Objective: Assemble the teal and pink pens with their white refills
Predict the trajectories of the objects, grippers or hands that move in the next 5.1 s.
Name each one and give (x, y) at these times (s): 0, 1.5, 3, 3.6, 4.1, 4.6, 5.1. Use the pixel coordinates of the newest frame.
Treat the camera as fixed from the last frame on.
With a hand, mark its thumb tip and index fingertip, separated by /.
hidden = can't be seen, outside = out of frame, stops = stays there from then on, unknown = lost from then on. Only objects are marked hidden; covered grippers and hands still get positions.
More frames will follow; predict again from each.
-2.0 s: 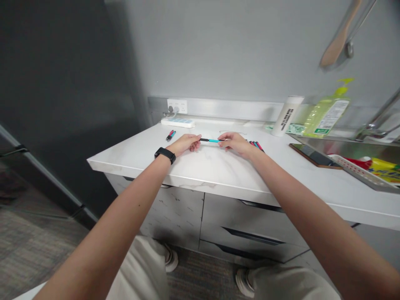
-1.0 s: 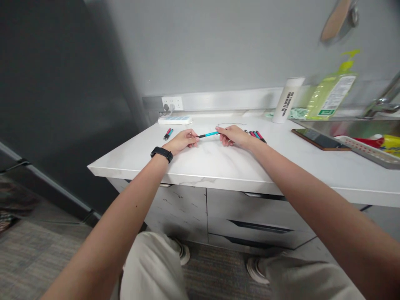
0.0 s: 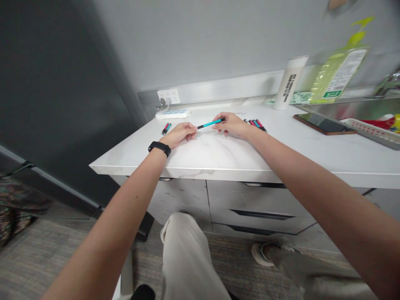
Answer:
teal pen with black grip: (210, 124) (208, 128) (231, 115) (226, 121) (215, 121) (213, 109) (213, 112)
right hand: (210, 127)/(214, 125) (210, 121)/(218, 132) (232, 97)/(230, 105) (219, 105)/(223, 107) (218, 107)/(222, 106) (220, 114)/(221, 110) (217, 123)/(213, 114)

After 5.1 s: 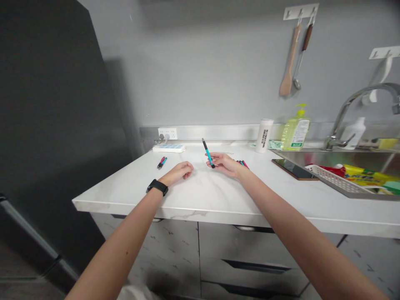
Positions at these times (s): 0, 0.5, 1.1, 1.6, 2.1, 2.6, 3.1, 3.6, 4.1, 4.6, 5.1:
teal pen with black grip: (208, 154) (208, 155) (202, 166) (201, 166) (200, 163) (202, 161) stops
left hand: (193, 170)/(193, 171) (192, 172)/(193, 171) (195, 169)/(195, 167) (194, 166)/(193, 164) (193, 161)/(191, 164) (194, 158)/(190, 170) (195, 164)/(193, 165) (192, 158)/(188, 171) (192, 158)/(191, 168) (195, 163)/(193, 164) (190, 158)/(188, 169)
right hand: (212, 164)/(208, 156) (207, 164)/(205, 158) (206, 173)/(200, 170) (205, 167)/(203, 169) (203, 165)/(203, 164) (205, 165)/(205, 161) (206, 163)/(205, 160) (206, 164)/(205, 160) (206, 165)/(204, 161) (207, 163)/(204, 159) (209, 163)/(206, 158)

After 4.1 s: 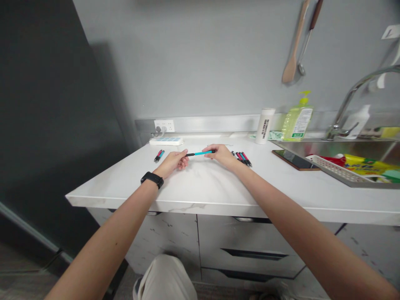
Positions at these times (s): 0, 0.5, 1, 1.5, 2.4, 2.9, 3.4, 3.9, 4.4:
right hand: (204, 157)/(202, 153) (205, 155)/(202, 151) (207, 155)/(204, 150) (207, 154)/(205, 150) (205, 149)/(207, 150) (204, 151)/(208, 153) (203, 155)/(207, 152) stops

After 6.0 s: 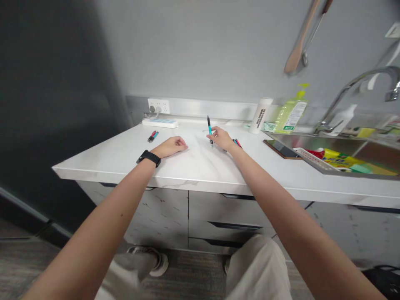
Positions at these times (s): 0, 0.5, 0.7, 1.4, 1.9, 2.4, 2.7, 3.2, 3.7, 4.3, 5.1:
teal pen with black grip: (210, 131) (215, 137) (218, 143) (219, 144) (219, 146) (217, 141) (219, 144) (219, 145) (217, 142) (216, 141) hidden
left hand: (188, 149)/(185, 147) (189, 150)/(186, 148) (189, 150)/(186, 148) (189, 153)/(187, 149) (190, 152)/(187, 148) (189, 153)/(188, 148) (189, 153)/(188, 148) (189, 152)/(187, 149) (188, 152)/(186, 149) (161, 140)/(160, 140) (159, 141)/(154, 140)
right hand: (208, 136)/(208, 133) (219, 138)/(212, 137) (221, 141)/(212, 140) (221, 143)/(219, 144) (219, 144)/(219, 140) (218, 146)/(219, 140) (226, 137)/(225, 136) (222, 142)/(219, 142) (220, 146)/(218, 146) (219, 147)/(218, 143) (216, 143)/(215, 141)

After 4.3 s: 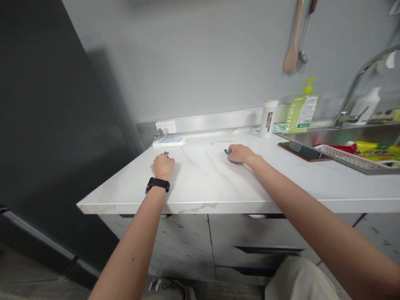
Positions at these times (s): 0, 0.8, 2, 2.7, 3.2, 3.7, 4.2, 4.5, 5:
teal pen with black grip: (227, 152) hidden (240, 151) stops
teal pen with black grip: (168, 154) (170, 156) (204, 157) (207, 159) (204, 154) (205, 158) stops
left hand: (172, 161)/(171, 160) (170, 162)/(165, 161) (195, 158)/(192, 162) (197, 163)/(192, 163) (195, 157)/(193, 163) stops
right hand: (231, 158)/(229, 154) (228, 155)/(226, 153) (211, 159)/(210, 156) (210, 153)/(214, 163) (211, 157)/(210, 154) (209, 158)/(214, 163) (210, 153)/(219, 164) stops

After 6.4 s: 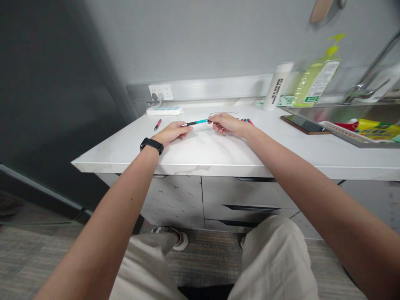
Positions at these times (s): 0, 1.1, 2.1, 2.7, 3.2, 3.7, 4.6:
right hand: (206, 118)/(210, 125) (208, 129)/(206, 125) (207, 129)/(206, 126) (205, 129)/(203, 126) (203, 125)/(206, 130) (205, 127)/(203, 130) (204, 131)/(200, 131)

